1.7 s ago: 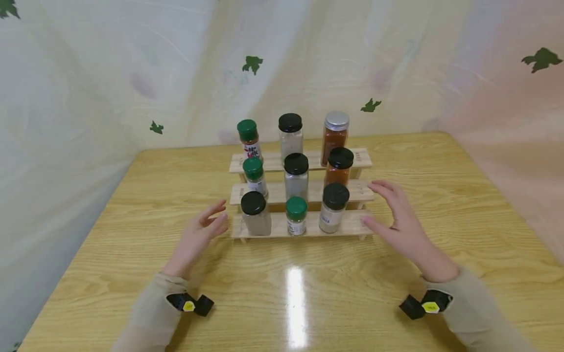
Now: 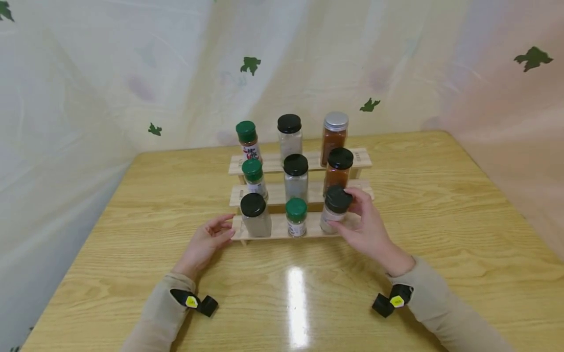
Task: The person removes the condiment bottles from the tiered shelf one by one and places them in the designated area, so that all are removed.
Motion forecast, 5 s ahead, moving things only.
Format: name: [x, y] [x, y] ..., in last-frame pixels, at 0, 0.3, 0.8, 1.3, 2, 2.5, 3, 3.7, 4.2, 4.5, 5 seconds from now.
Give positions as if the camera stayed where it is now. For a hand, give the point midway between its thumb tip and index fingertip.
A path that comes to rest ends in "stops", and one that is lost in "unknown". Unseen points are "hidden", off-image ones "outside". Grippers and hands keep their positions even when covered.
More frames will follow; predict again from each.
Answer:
round labeled spice jar with black lid: [335, 209] [346, 210] [371, 210] [396, 204] [395, 198] [390, 188] [388, 182] [385, 172] stops
right hand: [339, 207] [349, 207] [377, 208] [402, 202] [402, 194] [394, 183] [393, 176] [391, 166] [389, 166] [391, 161] [400, 159]

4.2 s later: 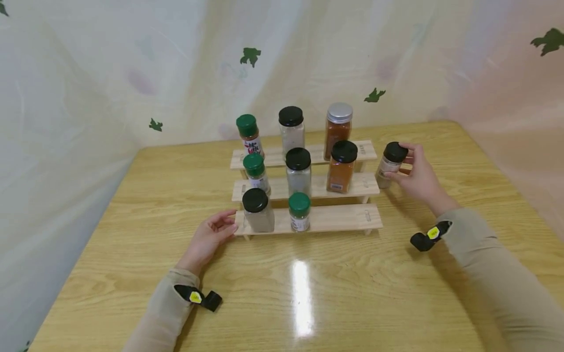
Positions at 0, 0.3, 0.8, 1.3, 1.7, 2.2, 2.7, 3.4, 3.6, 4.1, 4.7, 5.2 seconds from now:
small spice bottle with green cap: [300, 211] [300, 211] [300, 211] [300, 211] [300, 211] [300, 211] [300, 211] [300, 213] [300, 212] [300, 212] [303, 209] [324, 197]
right hand: [395, 159] [398, 154] [407, 152] [389, 172] [360, 187] [328, 200] [304, 208] [300, 210] [300, 210] [299, 211] [304, 207] [326, 197]

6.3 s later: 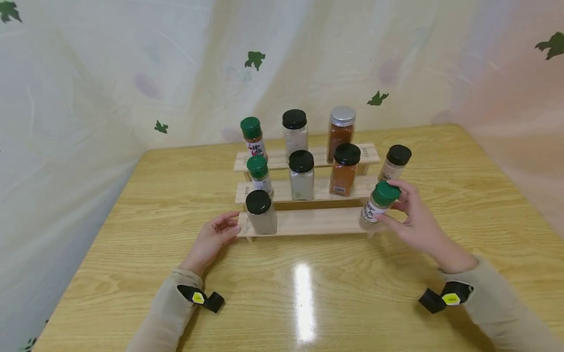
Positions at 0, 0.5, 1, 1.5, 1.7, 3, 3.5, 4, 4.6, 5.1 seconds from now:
small spice bottle with green cap: [380, 202] [402, 202] [413, 200] [418, 189] [419, 187] [414, 174] [415, 171] stops
right hand: [384, 200] [406, 199] [416, 197] [421, 185] [421, 182] [419, 169] [421, 166] [422, 163] [422, 161] [444, 149]

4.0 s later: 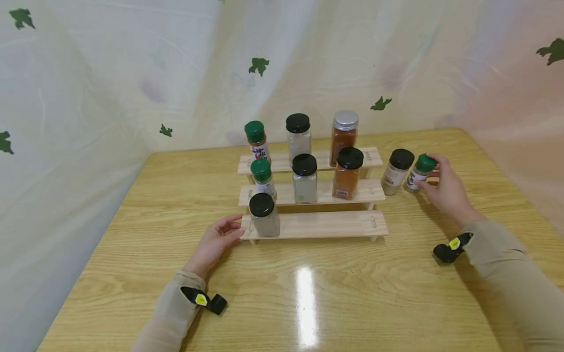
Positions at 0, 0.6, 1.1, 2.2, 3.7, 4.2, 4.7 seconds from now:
right hand: [425, 167] [425, 165] [447, 152] [372, 186] [267, 217] stops

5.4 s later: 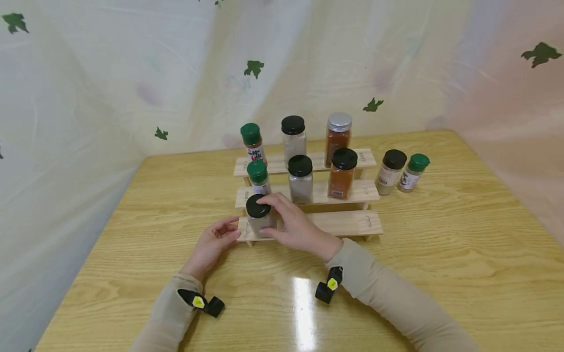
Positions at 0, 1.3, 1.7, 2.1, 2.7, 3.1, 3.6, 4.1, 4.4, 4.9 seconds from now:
square jar of gray powder with black lid: [261, 216] [275, 221] [287, 224] [306, 226] [343, 226] [363, 219] [397, 214] [425, 200] [437, 194] [441, 187]
right hand: [260, 217] [275, 223] [288, 227] [305, 229] [342, 229] [365, 222] [399, 217] [426, 203] [439, 193] [447, 186]

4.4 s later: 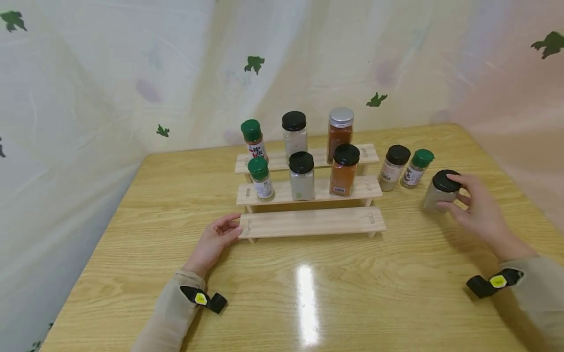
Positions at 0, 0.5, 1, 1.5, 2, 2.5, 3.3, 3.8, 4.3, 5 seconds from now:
square jar of gray powder with black lid: [441, 191] [446, 184] [444, 178] [448, 174] [450, 170] stops
right hand: [444, 190] [452, 182] [449, 177] [454, 172] [457, 165] [457, 163] [468, 153] [465, 152] [427, 156] [367, 167]

